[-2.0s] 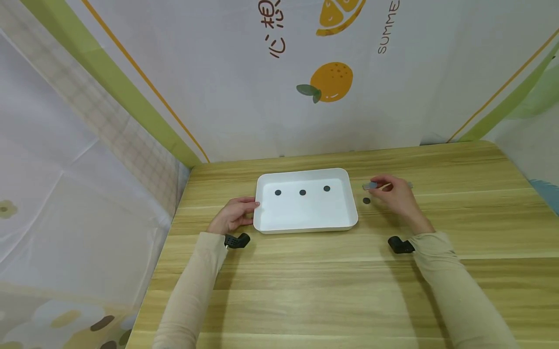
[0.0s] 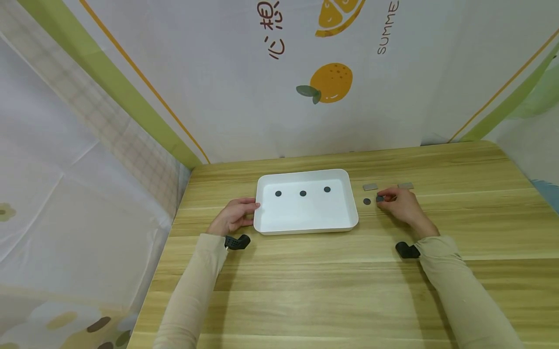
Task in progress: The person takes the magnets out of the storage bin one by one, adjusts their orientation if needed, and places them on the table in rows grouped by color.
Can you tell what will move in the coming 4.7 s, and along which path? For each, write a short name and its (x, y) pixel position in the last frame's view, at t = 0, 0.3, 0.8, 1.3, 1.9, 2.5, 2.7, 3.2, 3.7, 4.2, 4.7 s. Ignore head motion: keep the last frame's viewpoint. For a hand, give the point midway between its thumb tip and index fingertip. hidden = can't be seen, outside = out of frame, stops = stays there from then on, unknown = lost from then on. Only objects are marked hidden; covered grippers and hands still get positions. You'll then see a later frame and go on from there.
right hand: (374, 199) (374, 200) (374, 200) (375, 200) (375, 199) (359, 186) (342, 185) (320, 188) (322, 191) (323, 191) (323, 196)

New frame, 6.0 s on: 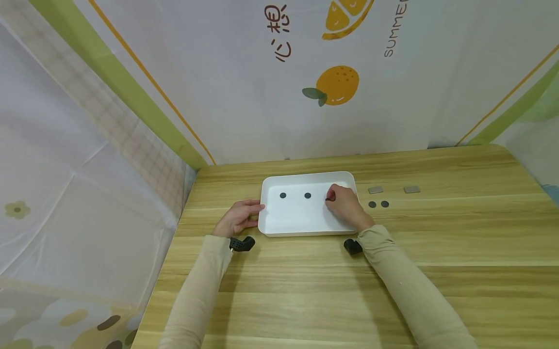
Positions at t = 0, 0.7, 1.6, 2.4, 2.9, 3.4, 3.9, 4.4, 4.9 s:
dark round magnet: (329, 199) (326, 196) (326, 196) (327, 196) (328, 196) (330, 195) (334, 193) (342, 190) (352, 188)
right hand: (324, 200) (321, 197) (319, 198) (321, 198) (322, 198) (323, 197) (328, 194) (335, 192) (345, 189)

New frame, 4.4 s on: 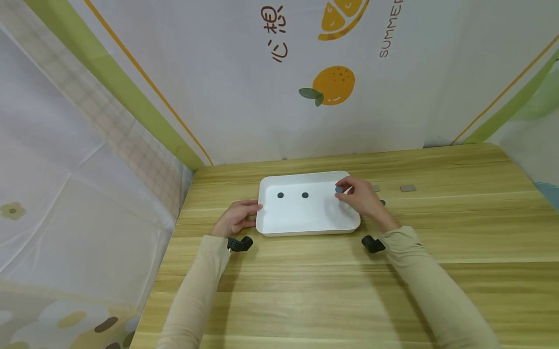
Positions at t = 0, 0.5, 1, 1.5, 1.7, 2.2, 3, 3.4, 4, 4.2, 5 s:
dark round magnet: (339, 189) (349, 187) (364, 186) (375, 186) (380, 187) (388, 189) (395, 196) (393, 198) stops
right hand: (333, 191) (342, 188) (357, 186) (368, 187) (373, 188) (382, 190) (388, 196) (388, 198) stops

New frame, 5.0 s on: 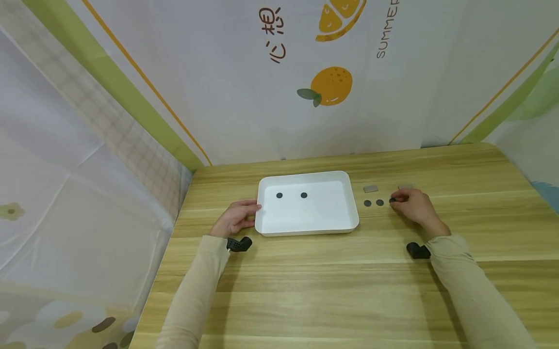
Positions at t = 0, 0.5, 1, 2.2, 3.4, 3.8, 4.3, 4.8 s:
right hand: (387, 201) (382, 190) (341, 186) (303, 197) (300, 202) (301, 203) stops

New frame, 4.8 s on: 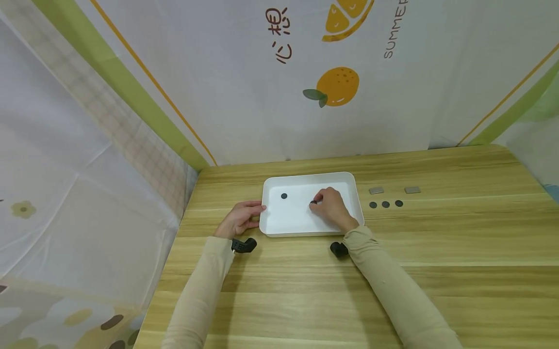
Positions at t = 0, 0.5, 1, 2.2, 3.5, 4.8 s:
dark round magnet: (314, 202) (314, 197) (316, 196) (323, 194) (340, 187) (374, 183)
right hand: (310, 205) (310, 199) (310, 196) (316, 196) (332, 187) (367, 184)

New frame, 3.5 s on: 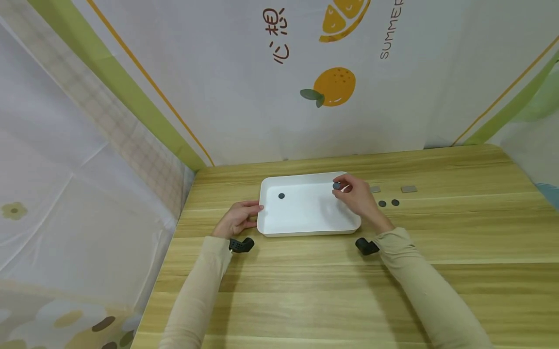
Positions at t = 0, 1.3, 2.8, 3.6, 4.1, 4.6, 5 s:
dark round magnet: (337, 186) (370, 183) (404, 189) (409, 196) (410, 199) stops
right hand: (330, 187) (364, 183) (399, 188) (403, 195) (403, 199) stops

